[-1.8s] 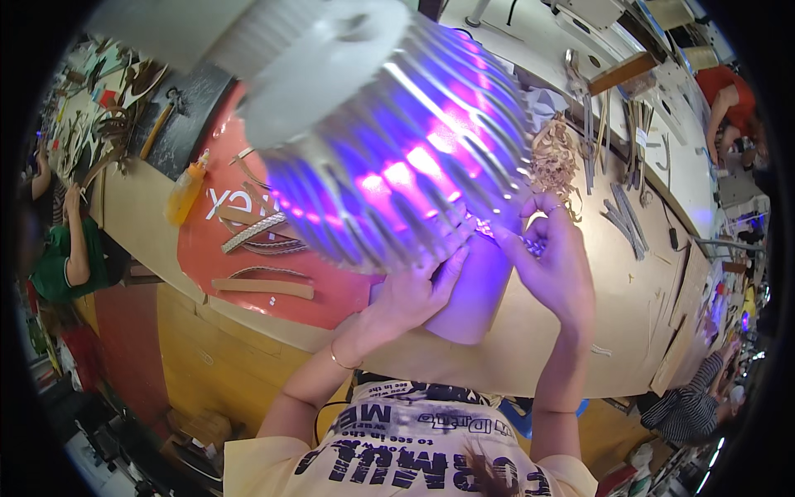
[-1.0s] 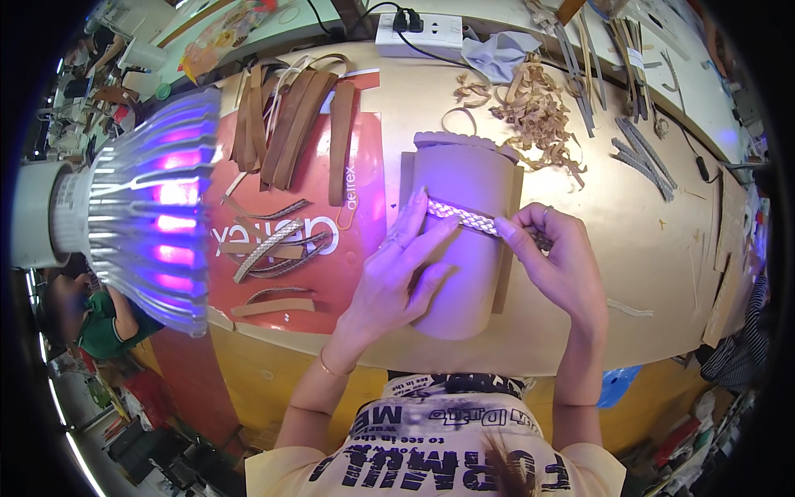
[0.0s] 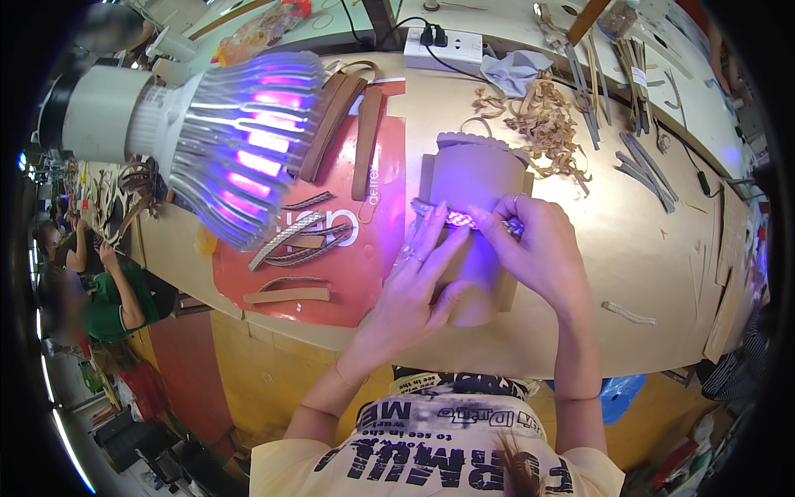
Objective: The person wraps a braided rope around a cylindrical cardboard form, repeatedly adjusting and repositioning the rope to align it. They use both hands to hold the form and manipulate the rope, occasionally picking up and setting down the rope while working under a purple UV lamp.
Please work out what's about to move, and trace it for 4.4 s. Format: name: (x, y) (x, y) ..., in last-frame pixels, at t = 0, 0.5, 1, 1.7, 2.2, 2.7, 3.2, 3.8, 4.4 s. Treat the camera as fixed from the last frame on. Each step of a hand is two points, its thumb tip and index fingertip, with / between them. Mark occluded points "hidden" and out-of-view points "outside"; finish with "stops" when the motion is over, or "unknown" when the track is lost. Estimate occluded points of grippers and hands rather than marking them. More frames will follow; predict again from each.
metallic braided strip: (466, 220) (477, 225) (477, 227) (482, 231) (475, 234) (472, 237) (475, 225) (470, 235) (472, 246)
left hand: (463, 282)/(465, 229) (474, 294)/(478, 236) (476, 296)/(477, 238) (476, 297)/(478, 227) (473, 298)/(474, 230) (470, 302)/(470, 233) (460, 277)/(468, 224) (451, 281)/(455, 233) (476, 297)/(479, 245)
right hand: (477, 216)/(497, 227) (497, 229)/(514, 239) (495, 233)/(513, 245) (518, 239)/(517, 254) (506, 240)/(506, 258) (500, 243)/(513, 267) (511, 228)/(520, 255) (491, 250)/(484, 251) (505, 251)/(499, 260)

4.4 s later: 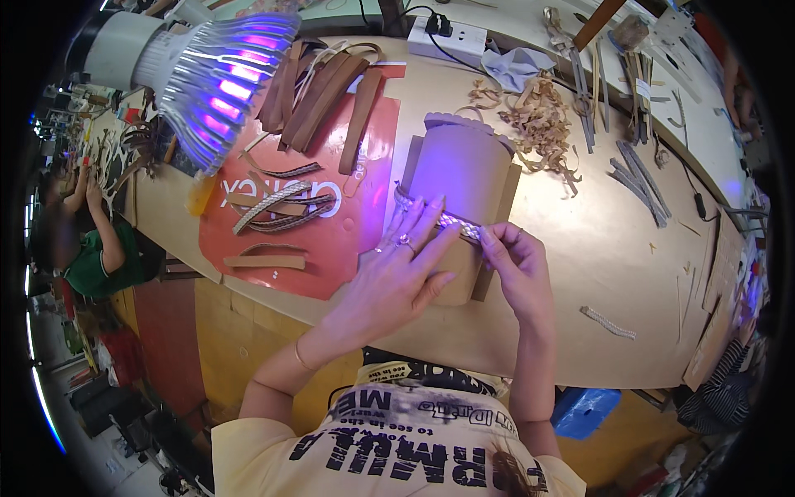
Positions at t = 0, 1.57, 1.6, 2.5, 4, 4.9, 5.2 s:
metallic braided strip: (447, 221) (279, 173) stops
metallic braided strip: hidden hidden hidden (603, 225) (405, 155) (443, 175) (474, 196)
left hand: (447, 275)/(456, 222) (471, 287)/(473, 239) (470, 282)/(472, 235) (502, 278)/(499, 237) (323, 118)/(356, 100) (408, 185)/(410, 154) (383, 132)/(390, 112)
right hand: (482, 232)/(476, 242) (644, 239)/(647, 240) (644, 228)/(647, 229) (610, 222)/(611, 215) (399, 93)/(406, 90) (516, 144)/(546, 110) (453, 186)/(459, 178)

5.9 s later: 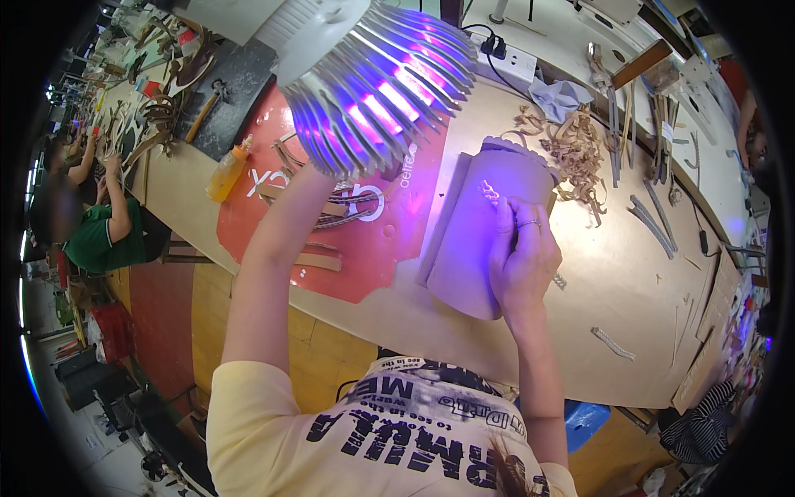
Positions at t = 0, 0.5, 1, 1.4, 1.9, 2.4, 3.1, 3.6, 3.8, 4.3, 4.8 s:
metallic braided strip: (515, 224) (530, 185) hidden hidden hidden (590, 257) (642, 343) (568, 272) (577, 271) (584, 223) (524, 221)
brown leather strip: hidden hidden hidden hidden hidden (475, 201) (484, 225) (494, 256) (505, 221) (511, 212) (489, 202)
left hand: (427, 91)/(427, 80) (427, 89)/(424, 82) (416, 86)/(418, 80) (409, 82)/(410, 75) (410, 82)/(412, 76) (418, 90)/(423, 84) (438, 183)/(434, 171) (507, 276)/(501, 198) (508, 234)/(498, 182) (475, 196)/(470, 178) (465, 204)/(458, 175)
right hand: (502, 206)/(506, 203) (504, 170)/(514, 168) (431, 95)/(442, 76) (430, 91)/(435, 75) (431, 94)/(434, 79) (559, 277)/(570, 255) (624, 339)/(650, 304) (516, 262)/(532, 197) (528, 253)/(542, 216) (551, 230)/(573, 212) (537, 232)/(529, 217)

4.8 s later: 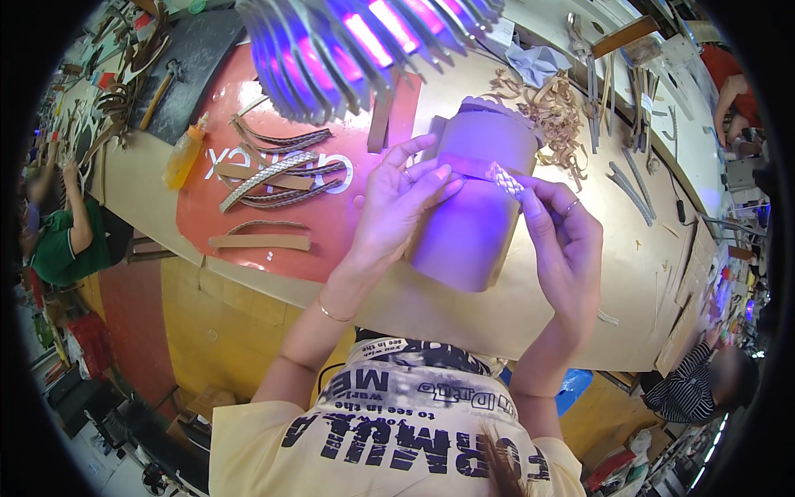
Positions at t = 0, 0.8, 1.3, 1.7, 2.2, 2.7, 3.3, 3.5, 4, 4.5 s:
metallic braided strip: (512, 185) (468, 161) (467, 158) (468, 158) (468, 157) (472, 160) (480, 165) (479, 164) (489, 168) (497, 173)
brown leather strip: (470, 166) (440, 160) (438, 159) (438, 157) (459, 163) hidden hidden hidden hidden (490, 178)
left hand: (444, 169)/(433, 140) (443, 160)/(426, 120) (441, 159)/(425, 121) (437, 157)/(422, 120) (438, 144)/(420, 121) (440, 144)/(419, 134) (442, 157)/(421, 157) (442, 158)/(427, 154) (463, 185)/(471, 162) (459, 202)/(481, 176)
right hand: (526, 197)/(517, 182) (481, 165)/(477, 157) (482, 162)/(478, 155) (480, 158)/(477, 155) (481, 161)/(495, 140) (491, 163)/(518, 129) (496, 167)/(524, 135) (497, 169)/(523, 137) (494, 162)/(512, 138) (518, 172)/(526, 186)

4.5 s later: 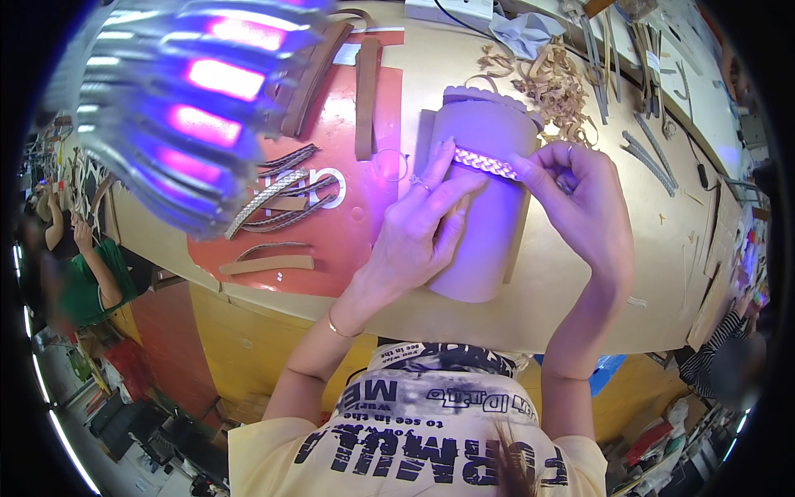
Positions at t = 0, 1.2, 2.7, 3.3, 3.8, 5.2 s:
metallic braided strip: (494, 166) (490, 169) (493, 173) (496, 172) (498, 175) (482, 181)
brown leather strip: (487, 173) (484, 174) (486, 179) (489, 179) (491, 182) (477, 188)
left hand: (457, 204)/(476, 173) (454, 211)/(481, 180) (480, 227)/(481, 188) (482, 230)/(484, 183) (477, 228)/(481, 182) (467, 230)/(464, 183)
right hand: (517, 164)/(529, 176) (513, 172)/(521, 181) (508, 170)/(529, 188) (516, 168)/(536, 191) (521, 170)/(534, 190) (503, 182)/(517, 200)

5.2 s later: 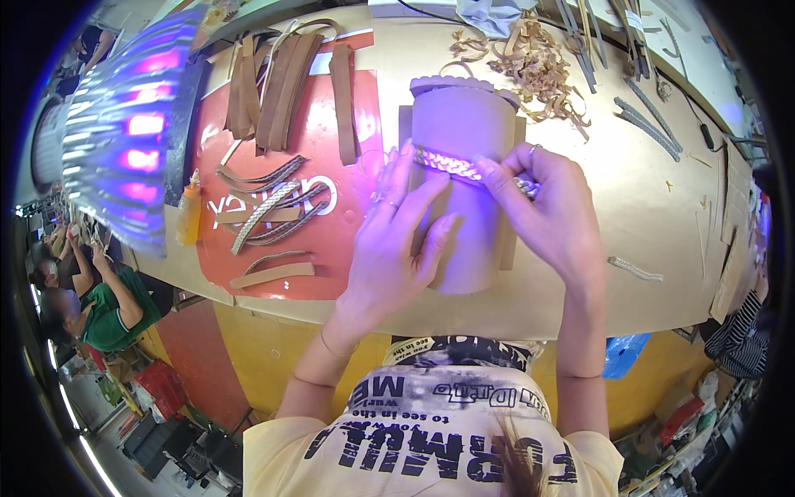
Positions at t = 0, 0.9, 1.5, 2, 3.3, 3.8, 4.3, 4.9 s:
metallic braided strip: (462, 169) (466, 183) (461, 182) (459, 183) (464, 179) (471, 170) (457, 188) (464, 191)
brown leather strip: (457, 176) (464, 191) (461, 191) (458, 191) (466, 187) (470, 178) (459, 196) (466, 199)
left hand: (452, 221)/(442, 173) (467, 247)/(483, 195) (461, 248)/(482, 195) (463, 253)/(479, 196) (450, 226)/(454, 180) (397, 149)/(414, 146) (437, 222)/(388, 153) (475, 253)/(443, 175)
right hand: (483, 167)/(504, 184) (510, 183)/(522, 206) (504, 184)/(512, 207) (499, 186)/(508, 204) (514, 184)/(510, 202) (550, 200)/(545, 216) (489, 234)/(524, 166) (487, 238)/(516, 186)

